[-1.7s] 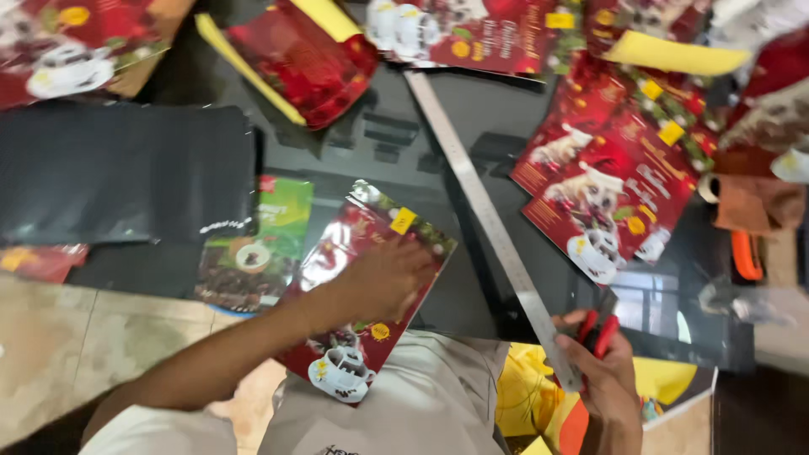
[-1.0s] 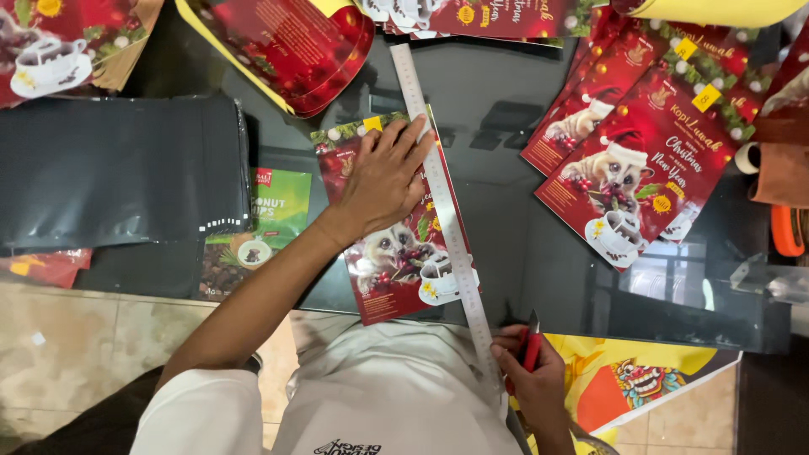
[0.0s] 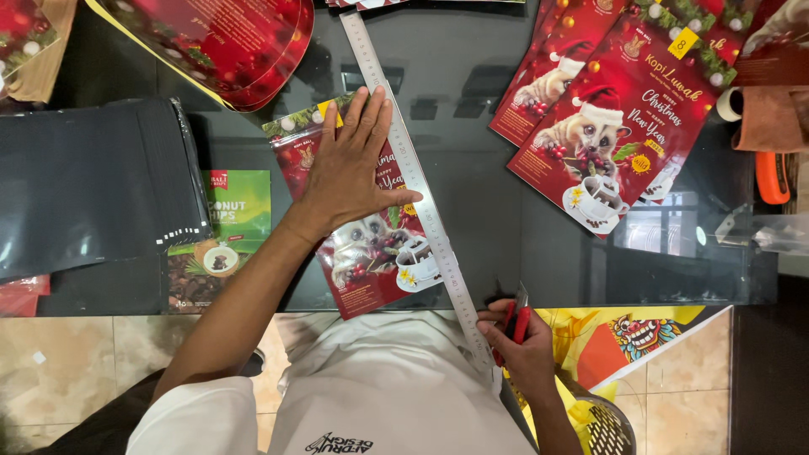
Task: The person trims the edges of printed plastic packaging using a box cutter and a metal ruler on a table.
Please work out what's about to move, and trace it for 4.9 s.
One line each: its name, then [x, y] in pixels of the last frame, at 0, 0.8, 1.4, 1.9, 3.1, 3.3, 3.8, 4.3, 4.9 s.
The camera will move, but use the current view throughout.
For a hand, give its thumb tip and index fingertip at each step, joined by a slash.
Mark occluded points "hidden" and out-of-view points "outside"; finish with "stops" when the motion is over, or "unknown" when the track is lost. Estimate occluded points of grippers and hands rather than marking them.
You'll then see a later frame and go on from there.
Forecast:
long metal ruler: [421, 197] [418, 195] [421, 197] [419, 194] [423, 197] [422, 199] [437, 205] [421, 198] [426, 191]
red box cutter: [518, 321] [529, 305] [427, 105] [404, 123] [502, 219] [589, 297] [538, 312] [504, 314] [505, 309]
red Christmas coffee pouch: [358, 205] [359, 206] [359, 206] [359, 206] [359, 206] [359, 206] [350, 237] [328, 225] [324, 217]
left hand: [424, 200]/[390, 100] [423, 204]/[386, 98] [428, 203]/[392, 106] [413, 194]/[392, 108] [434, 197]/[370, 122] [430, 196]/[371, 124] [415, 229]/[405, 188] [425, 224]/[415, 158] [444, 223]/[420, 144]
right hand: [482, 326]/[492, 310] [506, 316]/[511, 288] [417, 131]/[425, 79] [414, 146]/[403, 99] [460, 257]/[514, 214] [555, 321]/[598, 299] [503, 333]/[508, 322] [473, 323]/[481, 309] [476, 321]/[483, 307]

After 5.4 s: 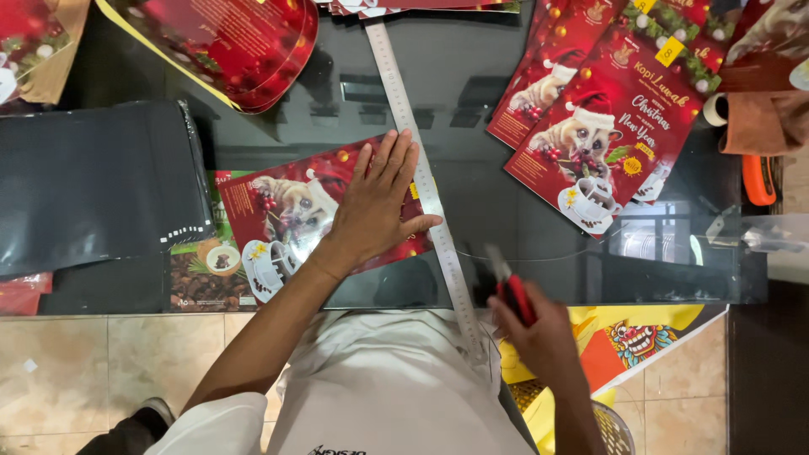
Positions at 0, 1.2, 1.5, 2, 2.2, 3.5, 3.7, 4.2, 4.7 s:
long metal ruler: [427, 196] [430, 198] [432, 207] [455, 207] [472, 205] [434, 200] stops
red box cutter: [513, 294] [481, 318] [615, 350] [532, 289] [557, 281] [501, 309] [502, 308] [502, 310] [513, 263]
red Christmas coffee pouch: [325, 217] [325, 217] [325, 217] [348, 274] [328, 227] [375, 198] stops
left hand: [443, 221]/[417, 144] [451, 218]/[418, 144] [472, 332]/[518, 288] [374, 350]/[403, 326] [239, 292]/[234, 318] [439, 198]/[418, 106] stops
right hand: [492, 304]/[497, 297] [483, 344]/[485, 304] [590, 351]/[599, 353] [506, 309]/[509, 276] [528, 293]/[523, 272] [474, 318]/[485, 294] [473, 317]/[484, 297] [474, 318]/[486, 298] [487, 278]/[512, 268]

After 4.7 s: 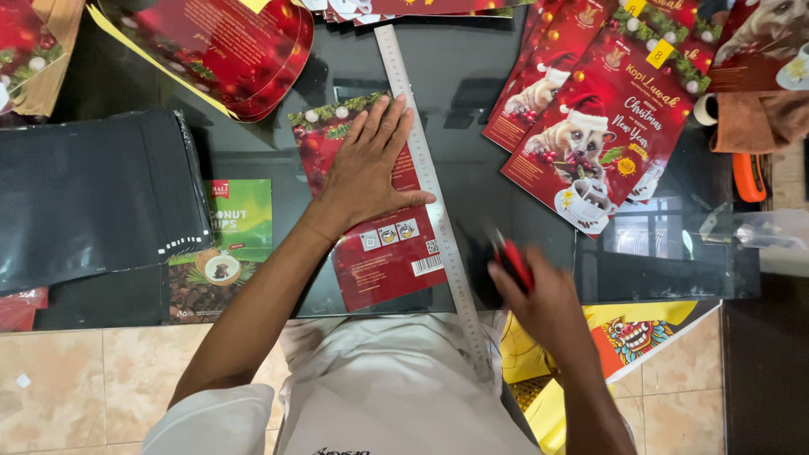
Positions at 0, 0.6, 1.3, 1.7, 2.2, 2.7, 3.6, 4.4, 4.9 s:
long metal ruler: [432, 202] [435, 204] [438, 206] [437, 212] [439, 216] [474, 196] [473, 195] [453, 207] [440, 202]
red box cutter: [511, 263] [427, 118] [499, 346] [692, 325] [499, 316] [582, 289] [582, 287] [541, 301] [514, 307]
red Christmas coffee pouch: [372, 202] [372, 202] [372, 202] [372, 202] [374, 205] [460, 242] outside stops
red Christmas coffee pouch: [599, 133] [599, 133] [599, 133] [599, 133] [599, 133] [599, 133] [417, 155] [378, 217] [369, 188]
left hand: [435, 206]/[413, 114] [433, 202]/[413, 112] [438, 203]/[413, 118] [553, 351]/[565, 290] [418, 238]/[408, 189] [395, 251]/[426, 226] [421, 213]/[433, 204] [422, 218]/[402, 141] [439, 184]/[418, 104]
right hand: [485, 279]/[509, 268] [432, 145]/[423, 101] [503, 370]/[504, 329] [661, 324]/[687, 310] [483, 330]/[486, 310] [558, 294]/[562, 291] [544, 296]/[557, 284] [505, 319]/[518, 293] [487, 317]/[496, 292]

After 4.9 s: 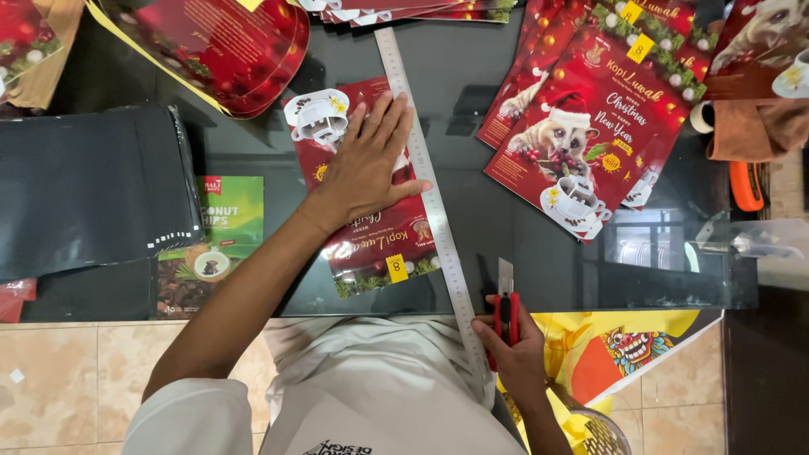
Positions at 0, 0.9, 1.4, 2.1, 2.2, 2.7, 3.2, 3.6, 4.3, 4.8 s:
long metal ruler: [434, 206] [432, 204] [434, 205] [436, 212] [437, 216] [437, 211] [438, 221] [435, 223] [478, 219] [458, 215]
red box cutter: [506, 313] [505, 317] [505, 317] [478, 156] [447, 106] [426, 130] [487, 334] [540, 323] [555, 307] [531, 314]
red Christmas coffee pouch: [363, 190] [363, 189] [366, 189] [366, 189] [366, 189] [366, 189] [366, 189] [366, 189] [367, 196] [335, 240]
left hand: [432, 188]/[413, 107] [431, 193]/[411, 115] [433, 205]/[412, 113] [439, 222]/[413, 118] [437, 220]/[413, 116] [424, 207]/[414, 118] [439, 221]/[416, 126] [452, 387]/[454, 386] [421, 256]/[428, 253] [417, 224]/[408, 185]
right hand: [478, 323]/[488, 299] [478, 331]/[489, 302] [477, 332]/[489, 302] [472, 172]/[478, 126] [448, 131]/[450, 83] [426, 182]/[428, 121] [492, 363]/[489, 321] [517, 333]/[524, 324] [527, 324]/[538, 306] [501, 328]/[514, 306]

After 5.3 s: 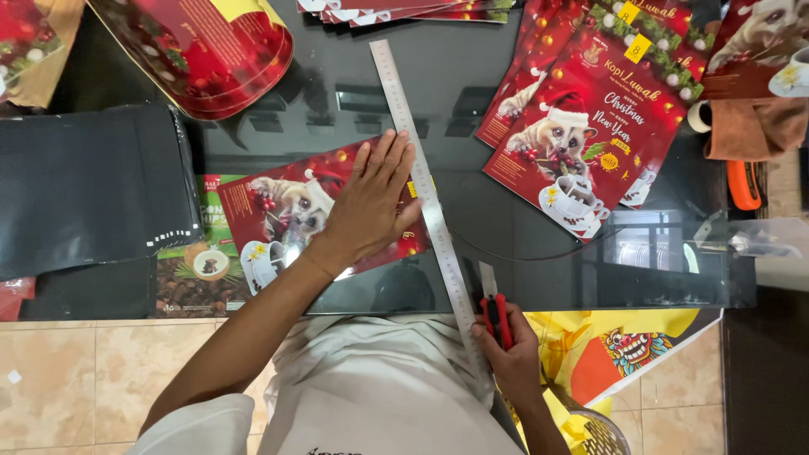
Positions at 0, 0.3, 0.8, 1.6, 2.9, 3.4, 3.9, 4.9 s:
long metal ruler: [432, 217] [431, 213] [431, 214] [432, 212] [435, 227] [435, 227] [435, 227] [485, 219]
red box cutter: [496, 316] [497, 315] [497, 316] [511, 300] [621, 340] [534, 260] [529, 213] [529, 213]
red Christmas coffee pouch: [326, 220] [324, 217] [326, 221] [326, 221] [326, 221] [327, 239] [321, 248] [248, 222]
left hand: [424, 203]/[416, 145] [433, 213]/[415, 144] [433, 215]/[415, 144] [437, 210]/[418, 144] outside/[526, 454] [371, 240]/[345, 161] [365, 239]/[336, 168] [206, 294]/[198, 294]
right hand: [475, 327]/[485, 307] [477, 326]/[485, 308] [476, 326]/[484, 309] [502, 317]/[506, 305] [590, 337]/[596, 327] [512, 271]/[537, 262] [737, 359]/[785, 362] [541, 315]/[536, 275]

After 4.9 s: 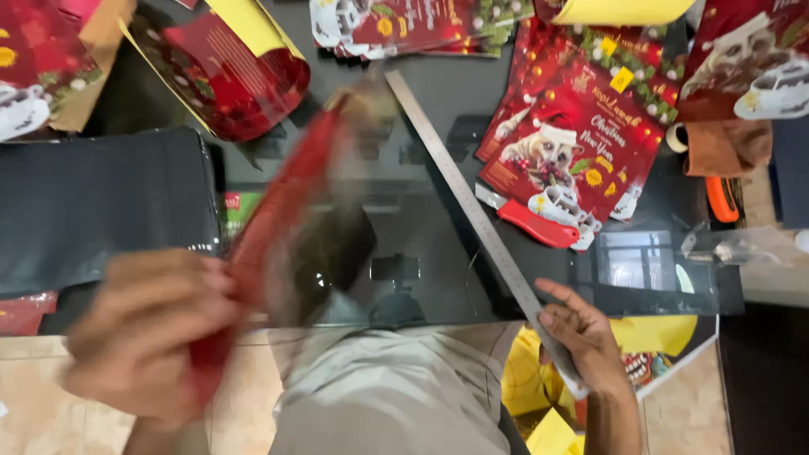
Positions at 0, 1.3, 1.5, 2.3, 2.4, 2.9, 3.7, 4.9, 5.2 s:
long metal ruler: [487, 231] [428, 232] [422, 233] [426, 237] [424, 236] [423, 233] [425, 237] stops
red box cutter: [531, 221] [518, 216] [549, 255] [496, 323] [496, 321] [495, 322] [420, 112] [585, 340] [548, 319]
red Christmas coffee pouch: [278, 227] [359, 203] stops
left hand: [247, 287]/[239, 287] [425, 200]/[401, 138] [421, 205]/[397, 138] [424, 216]/[396, 134] [424, 215]/[397, 134] [423, 214]/[398, 133] [421, 226]/[398, 137] [448, 248]/[456, 179] [456, 332]/[458, 327]
right hand: [543, 319]/[536, 283] [517, 236]/[534, 212] [538, 270]/[549, 256] [466, 340]/[477, 326] [466, 340]/[477, 326] [466, 338]/[475, 323] [428, 150]/[426, 104] [564, 355]/[572, 332] [526, 334]/[525, 328]

